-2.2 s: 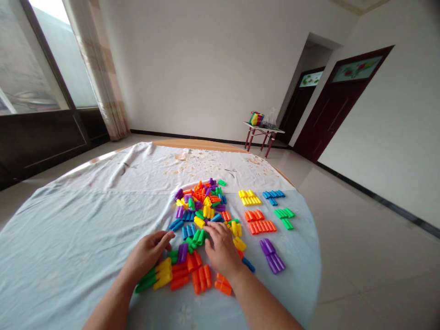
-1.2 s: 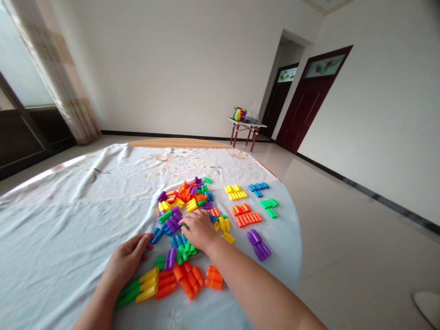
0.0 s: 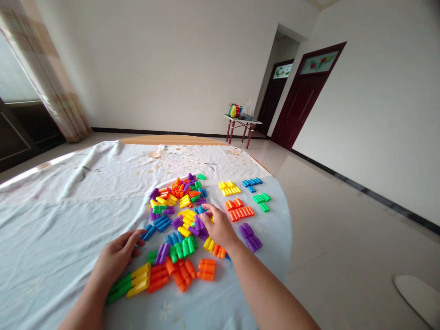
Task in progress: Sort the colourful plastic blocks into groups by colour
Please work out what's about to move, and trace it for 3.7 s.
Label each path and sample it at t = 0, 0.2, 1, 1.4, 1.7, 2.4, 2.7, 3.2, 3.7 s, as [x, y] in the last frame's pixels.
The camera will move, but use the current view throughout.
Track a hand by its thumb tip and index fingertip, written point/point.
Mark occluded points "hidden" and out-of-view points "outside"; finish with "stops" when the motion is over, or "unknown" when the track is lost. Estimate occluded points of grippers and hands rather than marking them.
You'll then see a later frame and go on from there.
purple three-tube block: [200, 222] [201, 224] [222, 219] [266, 231] [267, 233] [263, 237] stops
right hand: [202, 215]/[200, 206] [202, 219]/[201, 213] [218, 227]/[219, 213] [261, 232]/[261, 223] [262, 233]/[262, 225] [257, 224]/[254, 217] [222, 234]/[217, 229] [214, 225]/[212, 217] [207, 225]/[204, 218]

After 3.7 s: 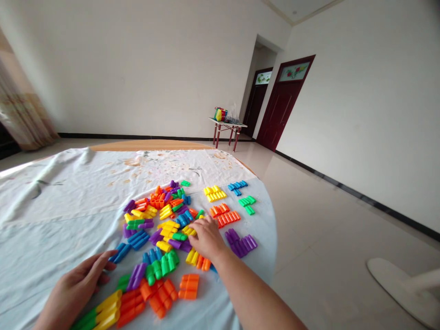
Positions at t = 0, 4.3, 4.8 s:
short yellow block: [189, 231] [223, 196] [214, 193]
left hand: [112, 255]/[115, 254] [95, 256]/[100, 255] unknown
right hand: [191, 237]/[187, 230] [230, 197]/[223, 193] [218, 198]/[210, 190]

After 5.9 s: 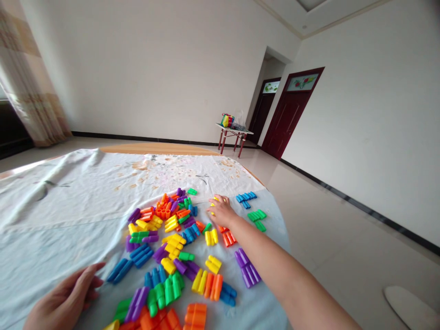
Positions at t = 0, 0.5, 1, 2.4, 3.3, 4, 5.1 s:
yellow three-tube block: [176, 242] [176, 242] [176, 242] [175, 245] [201, 266] [198, 265] [231, 204]
right hand: [211, 215]/[207, 213] [215, 215]/[212, 214] [220, 194]/[216, 193] [178, 258]/[173, 237] [196, 279]/[199, 266] [203, 272]/[194, 266] [236, 208]/[230, 207]

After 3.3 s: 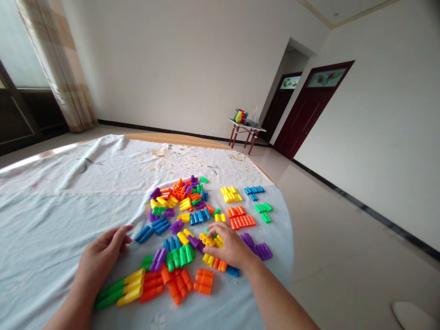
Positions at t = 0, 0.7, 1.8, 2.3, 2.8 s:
yellow three-tube block: [210, 240] [207, 238] [239, 194] stops
right hand: [205, 249]/[208, 239] [211, 245]/[204, 239] [243, 198]/[238, 197] [243, 199]/[240, 195] [221, 214]/[217, 211]

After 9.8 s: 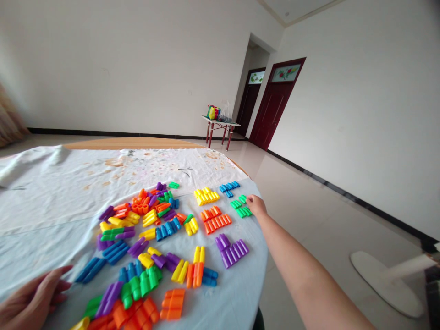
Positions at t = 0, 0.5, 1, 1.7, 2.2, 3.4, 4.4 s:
long yellow three-tube block: [81, 325] [81, 325] [81, 325] [81, 325] [81, 325] [100, 301] [159, 256]
right hand: [248, 200]/[246, 200] [243, 197]/[241, 195] [224, 209]/[220, 207] [198, 234]/[193, 230] [106, 317]/[99, 295] [87, 329]/[76, 300] [151, 280]/[154, 252]

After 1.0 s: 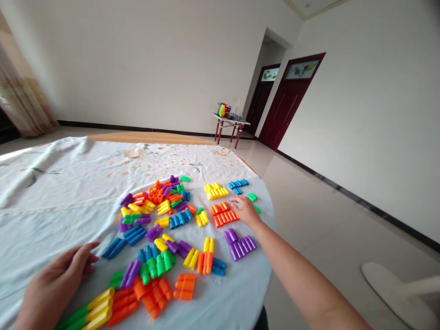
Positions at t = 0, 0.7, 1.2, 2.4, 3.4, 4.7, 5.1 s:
long yellow three-tube block: [100, 309] [100, 309] [100, 309] [122, 274] [172, 241] [226, 189] [225, 190]
right hand: [234, 204]/[230, 202] [209, 225]/[204, 221] [129, 287]/[124, 268] [114, 296]/[106, 269] [166, 261]/[169, 237] [228, 192]/[226, 187] [227, 193]/[225, 188]

